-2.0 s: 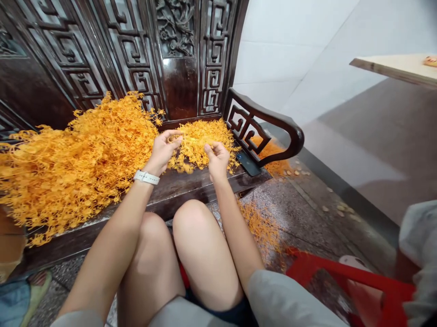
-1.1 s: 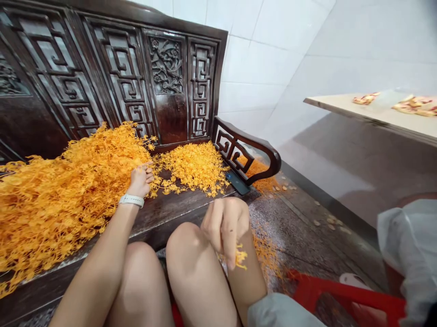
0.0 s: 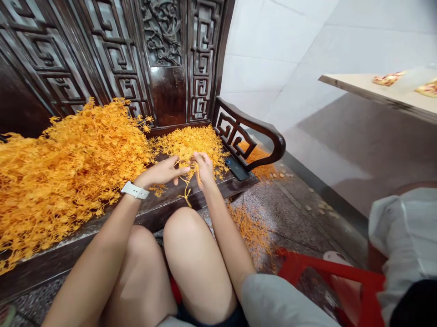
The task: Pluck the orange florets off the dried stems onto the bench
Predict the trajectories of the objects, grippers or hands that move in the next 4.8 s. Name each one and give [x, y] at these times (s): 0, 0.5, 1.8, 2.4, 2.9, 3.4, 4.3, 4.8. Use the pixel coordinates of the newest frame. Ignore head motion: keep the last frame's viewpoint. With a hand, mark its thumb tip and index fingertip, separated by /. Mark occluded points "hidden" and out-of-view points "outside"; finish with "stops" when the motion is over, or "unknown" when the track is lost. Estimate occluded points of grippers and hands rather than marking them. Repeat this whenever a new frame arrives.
orange floret stem: [187, 180] [184, 168] [171, 169] [158, 176] [180, 161] [169, 161] [168, 178] [162, 156]
left hand: [190, 173]/[184, 170] [185, 159]/[179, 167] [172, 156]/[171, 153] [171, 144]/[164, 150] [190, 157]/[186, 160] [180, 156]/[177, 159] [182, 160]/[182, 147] [165, 148]/[160, 139]
right hand: [193, 152]/[195, 157] [186, 156]/[189, 152] [182, 185]/[187, 181] [192, 130]/[193, 131] [180, 151]/[181, 153] [221, 277]/[225, 287] [182, 154]/[186, 157] [197, 184]/[185, 204]

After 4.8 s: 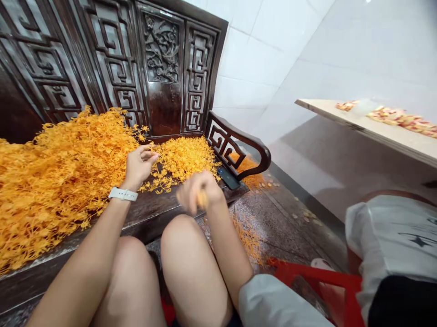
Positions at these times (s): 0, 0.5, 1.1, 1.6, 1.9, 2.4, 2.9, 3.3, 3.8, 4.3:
orange floret stem: [156, 163] [168, 166] [160, 178] [152, 160] [159, 153] [153, 148] [139, 163] [143, 154] [161, 179] [148, 148]
left hand: [158, 157]/[154, 147] [173, 152]/[165, 146] [161, 154]/[154, 150] [160, 143]/[152, 141] [167, 146]/[166, 152] [161, 148]/[160, 155] [140, 155]/[135, 157] [153, 151]/[153, 156] [166, 167]/[166, 171] [158, 155]/[153, 162]
right hand: [193, 191]/[180, 210] [171, 167]/[178, 159] [174, 261]/[177, 261] [168, 172]/[173, 166] [174, 166]/[173, 165] [181, 166]/[182, 164] [165, 259]/[170, 261] [184, 159]/[173, 162] [166, 169]/[169, 166] [162, 279]/[162, 276]

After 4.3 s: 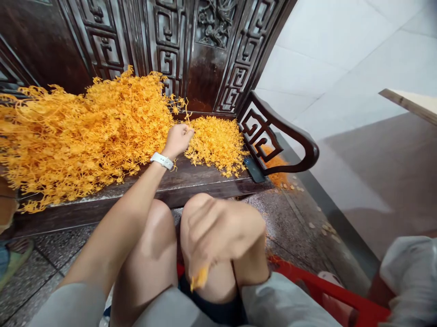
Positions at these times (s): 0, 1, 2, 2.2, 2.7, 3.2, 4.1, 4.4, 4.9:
orange floret stem: [186, 123] [194, 142] [182, 143] [185, 148] [197, 155] [179, 142] [186, 154] [186, 149] [176, 140]
left hand: [194, 132]/[188, 139] [212, 142]/[207, 138] [193, 123]/[189, 129] [195, 123]/[190, 128] [208, 132]/[201, 134] [185, 121]/[179, 127] [201, 140]/[192, 142] [191, 133]/[185, 135] [182, 126]/[182, 130]
right hand: [204, 253]/[199, 250] [212, 144]/[208, 148] [230, 139]/[218, 139] [221, 146]/[219, 146] [213, 147]/[208, 155] unknown

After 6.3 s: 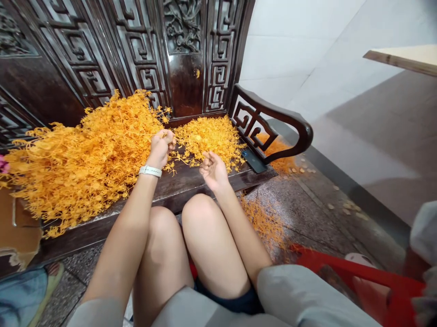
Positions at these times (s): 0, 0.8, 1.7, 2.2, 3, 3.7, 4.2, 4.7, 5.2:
orange floret stem: [171, 147] [170, 142] [175, 113] [195, 142] [165, 125] [176, 123] [178, 122] [172, 127] [185, 127]
left hand: [175, 130]/[171, 134] [173, 130]/[170, 134] [167, 110]/[174, 111] [211, 147]/[205, 142] [163, 120]/[162, 125] [203, 132]/[197, 136] [189, 130]/[181, 130] [174, 123]/[166, 128] [205, 133]/[198, 135]

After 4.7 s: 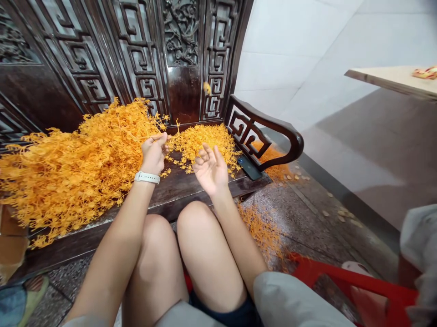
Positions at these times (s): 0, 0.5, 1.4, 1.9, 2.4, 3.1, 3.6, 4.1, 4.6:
orange floret stem: [169, 136] [182, 137] [172, 138] [176, 129] [203, 167] [276, 172] [295, 206] [281, 195] [276, 194]
left hand: [171, 132]/[164, 137] [201, 143]/[194, 145] [186, 141]/[179, 144] [204, 152]/[198, 148] [204, 172]/[209, 168] [192, 159]/[189, 164] [188, 165]/[185, 169] [187, 166]/[184, 166] [190, 167]/[186, 168]
right hand: [210, 153]/[201, 155] [197, 156]/[196, 159] [212, 151]/[204, 146] [204, 159]/[206, 151] [217, 161]/[217, 151] [284, 185]/[291, 201] [290, 208]/[292, 215] [284, 202]/[285, 206] [280, 200]/[280, 203]

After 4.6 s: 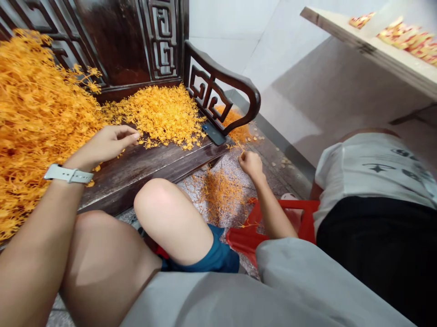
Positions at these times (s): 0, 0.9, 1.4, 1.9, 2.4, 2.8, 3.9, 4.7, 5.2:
orange floret stem: [239, 153] [237, 152] [249, 153] hidden hidden hidden hidden hidden hidden
orange floret stem: hidden hidden hidden hidden hidden hidden [198, 112] [146, 138] [138, 138]
left hand: [143, 137]/[140, 139] [147, 140]/[143, 143] [148, 137]/[146, 142] [143, 136]/[144, 141] [98, 131]/[84, 121] [80, 126]/[77, 119] [86, 97]/[96, 105] [140, 111]/[131, 111] [128, 99]/[130, 113]
right hand: [242, 157]/[242, 160] [241, 155]/[241, 157] [245, 151]/[245, 150] [228, 182]/[229, 178] [136, 155]/[140, 157] [68, 99]/[77, 106] [179, 65]/[180, 71] [140, 91]/[140, 96] [133, 103]/[142, 114]

